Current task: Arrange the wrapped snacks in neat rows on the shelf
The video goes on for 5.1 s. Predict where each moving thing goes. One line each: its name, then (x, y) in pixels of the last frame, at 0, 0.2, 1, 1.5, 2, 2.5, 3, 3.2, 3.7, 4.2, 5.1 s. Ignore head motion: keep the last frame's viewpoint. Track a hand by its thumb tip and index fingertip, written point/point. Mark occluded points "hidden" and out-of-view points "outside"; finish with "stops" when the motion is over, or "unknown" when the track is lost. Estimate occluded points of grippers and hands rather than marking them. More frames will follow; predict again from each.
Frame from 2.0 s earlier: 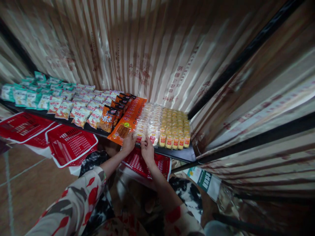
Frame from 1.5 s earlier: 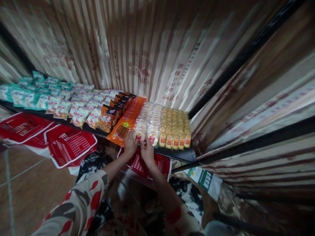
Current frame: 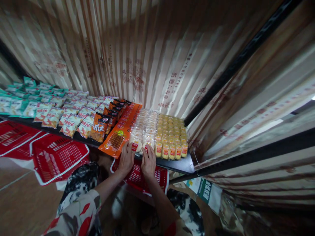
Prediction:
left hand: (133, 151)/(133, 143) (133, 151)/(133, 144) (137, 147)/(136, 143) (138, 149)/(137, 142) (143, 148)/(142, 138) (147, 150)/(144, 138) (147, 150)/(145, 137) unknown
right hand: (145, 156)/(142, 148) (146, 156)/(142, 147) (145, 155)/(142, 148) (145, 156)/(143, 149) (146, 156)/(144, 148) (159, 147)/(160, 139) (163, 141)/(165, 135) (161, 140)/(163, 133) (139, 129)/(139, 125) (138, 129)/(140, 125) (140, 124)/(141, 120)

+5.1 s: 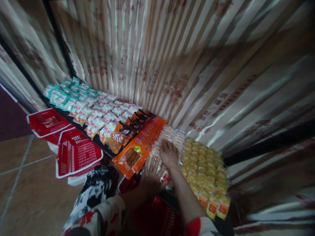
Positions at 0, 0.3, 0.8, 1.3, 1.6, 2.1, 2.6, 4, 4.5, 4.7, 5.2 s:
left hand: (169, 183)/(166, 165) (168, 183)/(166, 165) (167, 183)/(165, 165) (166, 181)/(164, 164) (165, 181)/(164, 164) (166, 181)/(162, 163) (165, 180)/(165, 163) (89, 199)/(96, 185) (53, 193)/(66, 181) (40, 182)/(52, 173) (49, 164)/(57, 161)
right hand: (162, 146)/(163, 141) (162, 145)/(163, 141) (162, 145)/(164, 140) (162, 145)/(164, 140) (162, 145)/(164, 140) (163, 145)/(163, 140) (164, 145)/(164, 141) (94, 182)/(101, 177) (82, 173)/(86, 169) (74, 160)/(78, 157) (79, 146)/(82, 143)

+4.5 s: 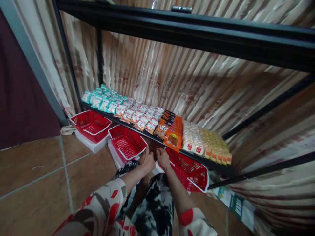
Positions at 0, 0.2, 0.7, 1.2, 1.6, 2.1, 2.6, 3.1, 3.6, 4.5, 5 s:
left hand: (152, 161)/(152, 156) (138, 158)/(138, 154) (124, 151)/(126, 149) (132, 132)/(134, 129) (137, 126)/(138, 122) (139, 124)/(141, 120) (141, 124)/(141, 120) (142, 124)/(141, 120) (143, 124)/(141, 120) (146, 128)/(146, 123) (156, 136)/(159, 133)
right hand: (158, 151)/(155, 150) (147, 145)/(145, 144) (142, 137)/(140, 135) (146, 129)/(146, 126) (145, 125)/(146, 123) (144, 122)/(145, 120) (148, 125)/(148, 123) (150, 126)/(155, 124) (150, 128)/(155, 124) (162, 130)/(169, 129) (164, 128)/(171, 128)

